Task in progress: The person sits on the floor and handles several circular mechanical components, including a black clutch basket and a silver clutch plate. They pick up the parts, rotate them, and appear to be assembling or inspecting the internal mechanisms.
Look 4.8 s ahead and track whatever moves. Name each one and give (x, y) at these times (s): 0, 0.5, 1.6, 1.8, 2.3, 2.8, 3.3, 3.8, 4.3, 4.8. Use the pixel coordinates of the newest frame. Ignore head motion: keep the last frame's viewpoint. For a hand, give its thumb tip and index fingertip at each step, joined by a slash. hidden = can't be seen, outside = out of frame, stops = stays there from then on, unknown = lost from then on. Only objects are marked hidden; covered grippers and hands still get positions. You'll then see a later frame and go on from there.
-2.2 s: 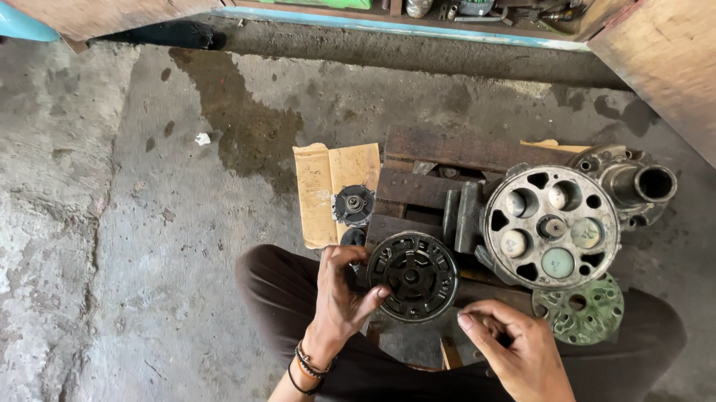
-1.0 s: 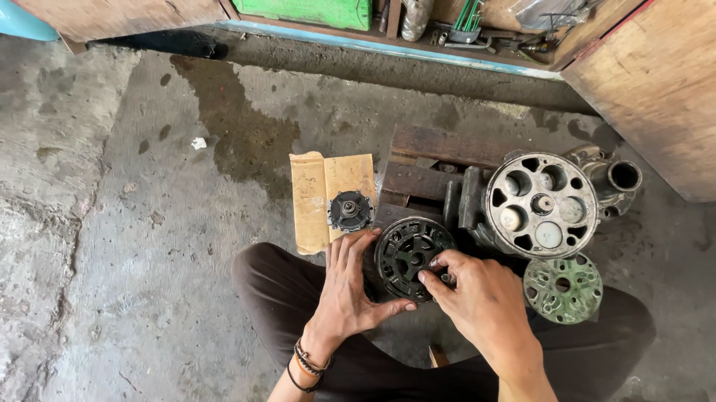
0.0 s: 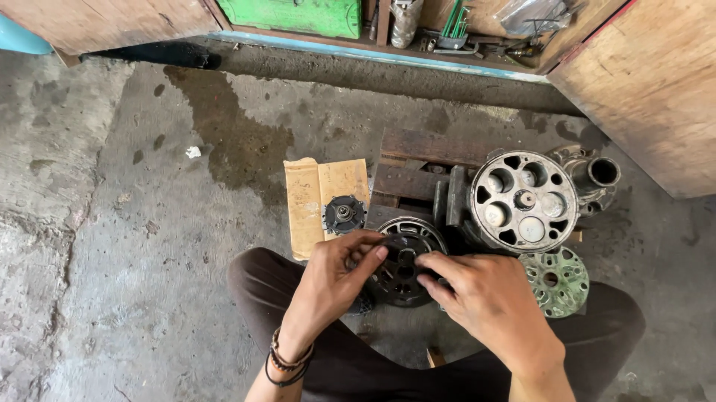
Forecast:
black perforated gasket disc: (403, 268) (402, 250) (405, 250) (406, 250) (403, 263) (408, 247) (409, 252) stops
left hand: (384, 255)/(387, 242) (373, 267)/(364, 259) (371, 246)/(369, 242) (376, 252)/(373, 249) (366, 276)/(366, 282) (379, 262)/(372, 267) (375, 258)/(368, 254) (379, 259)/(374, 251) stops
right hand: (432, 282)/(426, 264) (436, 281)/(433, 279) (443, 273)/(441, 260) (443, 273)/(447, 253) (430, 299)/(438, 264) (435, 284)/(447, 245) (435, 295)/(445, 257) (431, 296)/(449, 258) stops

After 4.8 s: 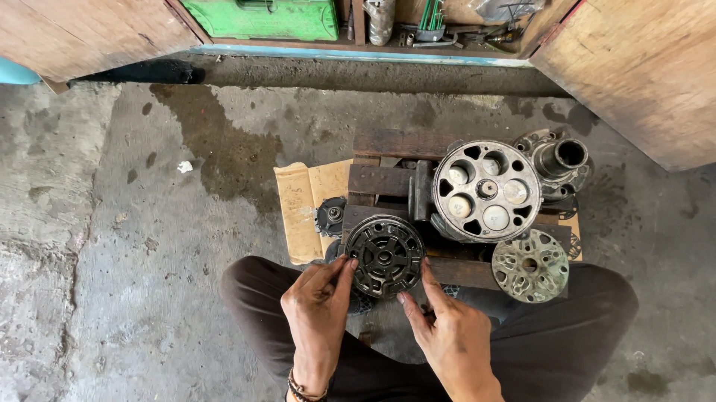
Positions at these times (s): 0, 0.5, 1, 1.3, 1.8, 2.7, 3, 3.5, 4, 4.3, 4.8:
left hand: (353, 264)/(344, 257) (355, 278)/(342, 259) (355, 280)/(339, 261) (356, 279)/(340, 260) (356, 280)/(340, 261) (361, 275)/(338, 246) (383, 282)/(361, 248) (383, 279)/(364, 244) (379, 277)/(364, 247) (380, 278)/(370, 253) (378, 273)/(360, 250)
right hand: (408, 298)/(426, 264) (405, 298)/(425, 267) (403, 297)/(425, 268) (403, 297)/(427, 266) (401, 302)/(432, 263) (404, 293)/(434, 258) (422, 292)/(425, 269) (427, 291)/(425, 273) (443, 299)/(438, 289) (468, 312)/(461, 303) (508, 317)/(498, 309)

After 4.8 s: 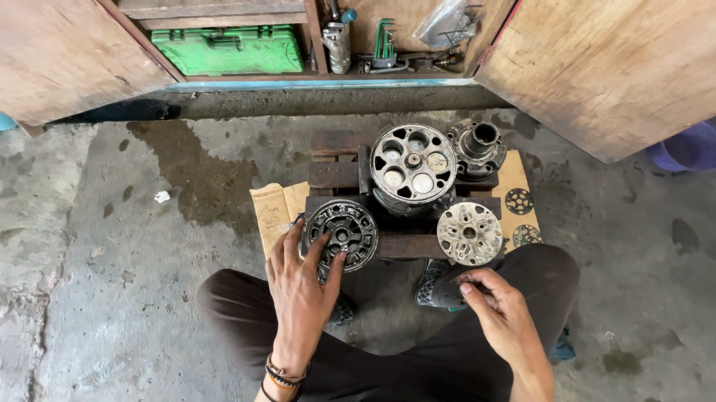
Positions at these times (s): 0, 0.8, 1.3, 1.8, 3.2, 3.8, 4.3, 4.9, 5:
silver perforated round plate: (469, 233) (469, 233) (473, 232) (454, 264) (401, 329) (391, 356) (378, 355) (372, 356) (372, 353)
left hand: (343, 255)/(327, 236) (368, 274)/(357, 248) (405, 295)/(404, 274) (423, 283)/(406, 245) (374, 310)/(374, 308) (388, 348)/(388, 351) (378, 352)/(379, 357) (366, 351)/(367, 356) (365, 349)/(365, 354)
right hand: (463, 290)/(455, 285) (486, 253)/(499, 269) (478, 259)/(474, 259) (463, 293)/(463, 296) (444, 281)/(438, 283) (430, 301)/(420, 298) (422, 300)/(413, 299) (452, 293)/(449, 281) (454, 297)/(446, 290)

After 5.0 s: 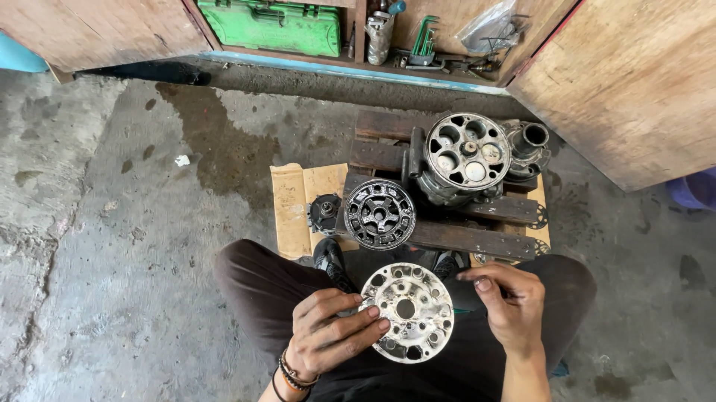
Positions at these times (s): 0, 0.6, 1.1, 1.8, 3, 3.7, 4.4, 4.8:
silver perforated round plate: (406, 310) (409, 301) (410, 302) (412, 299) (414, 297) stops
small star-shaped metal ring: hidden (479, 272) (439, 286) (433, 287) (425, 295) stops
right hand: (475, 280)/(464, 275) (496, 275)/(465, 259) (453, 288)/(457, 271) (453, 288)/(459, 270) (438, 297)/(443, 279) (431, 287)/(436, 261) stops

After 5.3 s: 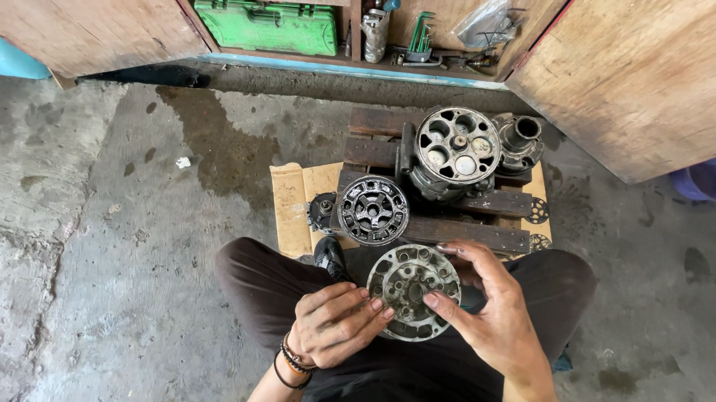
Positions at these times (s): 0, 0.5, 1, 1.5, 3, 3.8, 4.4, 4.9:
silver perforated round plate: (414, 293) (414, 291) (416, 292) (416, 292) (427, 275) (417, 272) stops
small star-shaped metal ring: (416, 291) (416, 291) (417, 292) (416, 292) (428, 275) (416, 275) stops
left hand: (383, 307)/(391, 310) (382, 306)/(392, 310) (384, 307)/(394, 311) (383, 306)/(393, 309) (375, 298)/(377, 236) (402, 276)/(401, 265) stops
right hand: (426, 301)/(443, 252) (416, 307)/(436, 251) (416, 316)/(429, 274) (417, 313)/(438, 276) (431, 298)/(462, 270) (417, 293)/(421, 259) (418, 289)/(423, 261) (413, 292)/(419, 270)

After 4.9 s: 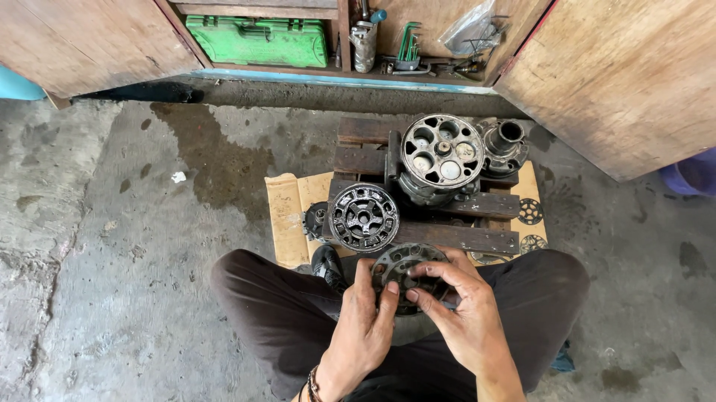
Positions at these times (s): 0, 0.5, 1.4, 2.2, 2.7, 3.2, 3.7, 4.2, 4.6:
silver perforated round plate: (409, 279) (402, 272) (395, 269) stops
small star-shaped metal ring: (408, 283) (403, 277) (407, 279) (395, 278) (395, 275) stops
left hand: (395, 286)/(393, 275) (383, 278)/(383, 264) (371, 276)/(379, 268) (387, 287)/(378, 268) (386, 286)/(379, 268) (391, 285)/(381, 270) (394, 288)/(383, 268) (402, 287)/(382, 263) (401, 288)/(378, 262)
right hand: (407, 298)/(412, 276) (418, 292)/(432, 260) (419, 298)/(425, 299) (415, 292)/(415, 296) (416, 291)/(416, 286) (416, 290)/(422, 278) (422, 287)/(435, 267) (418, 286)/(435, 269) (419, 284)/(428, 274)

